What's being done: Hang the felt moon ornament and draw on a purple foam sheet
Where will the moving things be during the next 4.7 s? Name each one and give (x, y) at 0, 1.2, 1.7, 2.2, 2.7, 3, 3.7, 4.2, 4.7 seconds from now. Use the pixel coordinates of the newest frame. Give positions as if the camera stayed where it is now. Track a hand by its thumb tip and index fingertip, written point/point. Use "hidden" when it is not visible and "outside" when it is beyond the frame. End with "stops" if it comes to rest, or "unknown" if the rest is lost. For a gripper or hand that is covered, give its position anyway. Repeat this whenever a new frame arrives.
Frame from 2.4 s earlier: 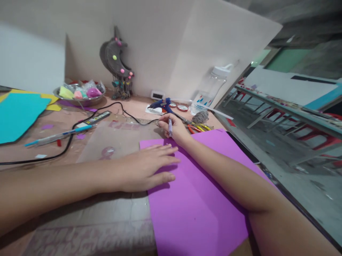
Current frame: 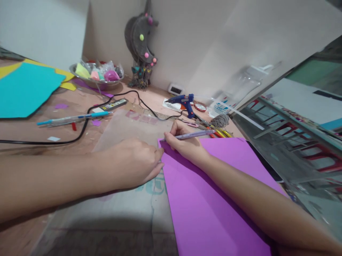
right hand: (162, 133)/(174, 136) (162, 131)/(173, 134) (162, 132)/(174, 135) (161, 132)/(173, 135) (164, 131)/(174, 135) (165, 132)/(174, 134) (169, 130)/(178, 134) stops

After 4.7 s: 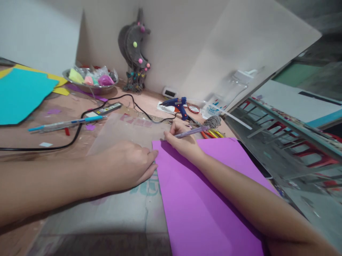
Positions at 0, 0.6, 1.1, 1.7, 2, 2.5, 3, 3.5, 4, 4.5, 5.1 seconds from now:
translucent purple pen: (186, 133) (187, 134) (188, 134) (189, 134) (191, 133) (192, 134) (191, 134) (192, 133) (192, 133) stops
right hand: (165, 132)/(173, 135) (168, 133)/(175, 135) (165, 131)/(174, 135) (172, 134)/(179, 136) (173, 133)/(181, 135) (167, 131)/(178, 135) (168, 132)/(179, 137) (169, 132)/(179, 136) (172, 133)/(181, 136) (174, 135)/(183, 138) (174, 136)/(183, 139)

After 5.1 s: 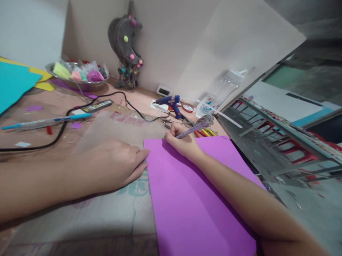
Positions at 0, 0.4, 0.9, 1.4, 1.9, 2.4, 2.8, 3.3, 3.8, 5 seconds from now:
translucent purple pen: (186, 133) (188, 133) (195, 139) (186, 132) (179, 137) (183, 158) (184, 158) (177, 156) (171, 155) (190, 135)
left hand: (145, 163)/(144, 159) (144, 163)/(144, 158) (145, 162)/(144, 158) (147, 165)/(149, 160) (148, 169)/(157, 159) (147, 168)/(155, 160) (147, 169)/(155, 160) (147, 169)/(154, 161) (147, 169)/(153, 161) (148, 167)/(154, 158)
right hand: (166, 134)/(175, 137) (169, 136)/(177, 138) (167, 134)/(176, 138) (173, 123)/(171, 124) (168, 131)/(167, 128) (168, 144)/(165, 145) (169, 144)/(167, 146) (166, 140)/(165, 141) (163, 138)/(161, 139) (163, 130)/(169, 132)

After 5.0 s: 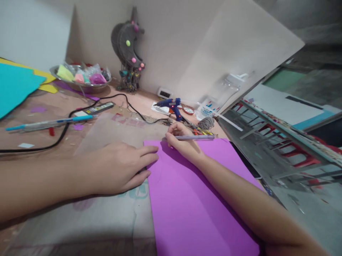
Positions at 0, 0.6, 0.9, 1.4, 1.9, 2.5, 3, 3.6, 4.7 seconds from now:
translucent purple pen: (190, 138) (184, 133) (183, 133) (183, 134) (184, 134) (184, 133) (184, 134) (187, 133) (196, 135)
left hand: (149, 170)/(155, 160) (147, 170)/(145, 164) stops
right hand: (164, 133)/(170, 134) (160, 133)/(169, 137) (158, 133)/(168, 138) (159, 133)/(169, 137) (160, 132)/(169, 137) (163, 132)/(171, 137) (166, 134)/(173, 138) (169, 137)/(177, 140) (171, 134)/(177, 144)

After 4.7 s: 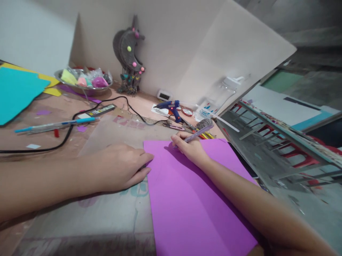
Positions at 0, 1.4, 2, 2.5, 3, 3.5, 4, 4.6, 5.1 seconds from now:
translucent purple pen: (194, 136) (194, 142) (195, 143) (194, 143) (194, 145) (201, 142) (198, 146) (189, 173) (186, 172)
right hand: (170, 135)/(176, 144) (170, 139)/(179, 146) (170, 142)/(181, 148) (169, 141)/(179, 146) (170, 145)/(181, 150) (174, 138)/(181, 147) (170, 143)/(180, 148) (151, 176)/(167, 178) (149, 176)/(165, 178)

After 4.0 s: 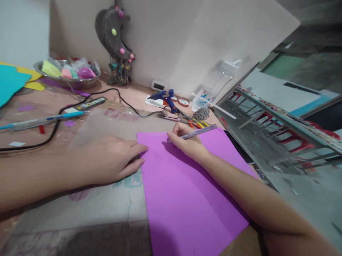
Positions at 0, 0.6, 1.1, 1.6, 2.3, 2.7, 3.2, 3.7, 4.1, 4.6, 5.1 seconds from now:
translucent purple pen: (193, 134) (183, 161) (180, 161) (180, 162) (216, 136) (182, 163) (177, 163) (177, 162) (181, 160) stops
left hand: (141, 160)/(143, 156) (140, 159)/(140, 157) (140, 159)/(139, 156) (139, 160)/(139, 156) (128, 133)/(132, 131) (134, 155)/(139, 157) stops
right hand: (164, 134)/(175, 138) (144, 167)/(161, 168) (142, 167)/(159, 168) (141, 168)/(160, 168) (183, 123)/(195, 136) (137, 175)/(156, 168) (139, 171)/(157, 170) (138, 171)/(157, 170) (144, 166)/(161, 168) (146, 166)/(162, 168) (149, 165)/(164, 168)

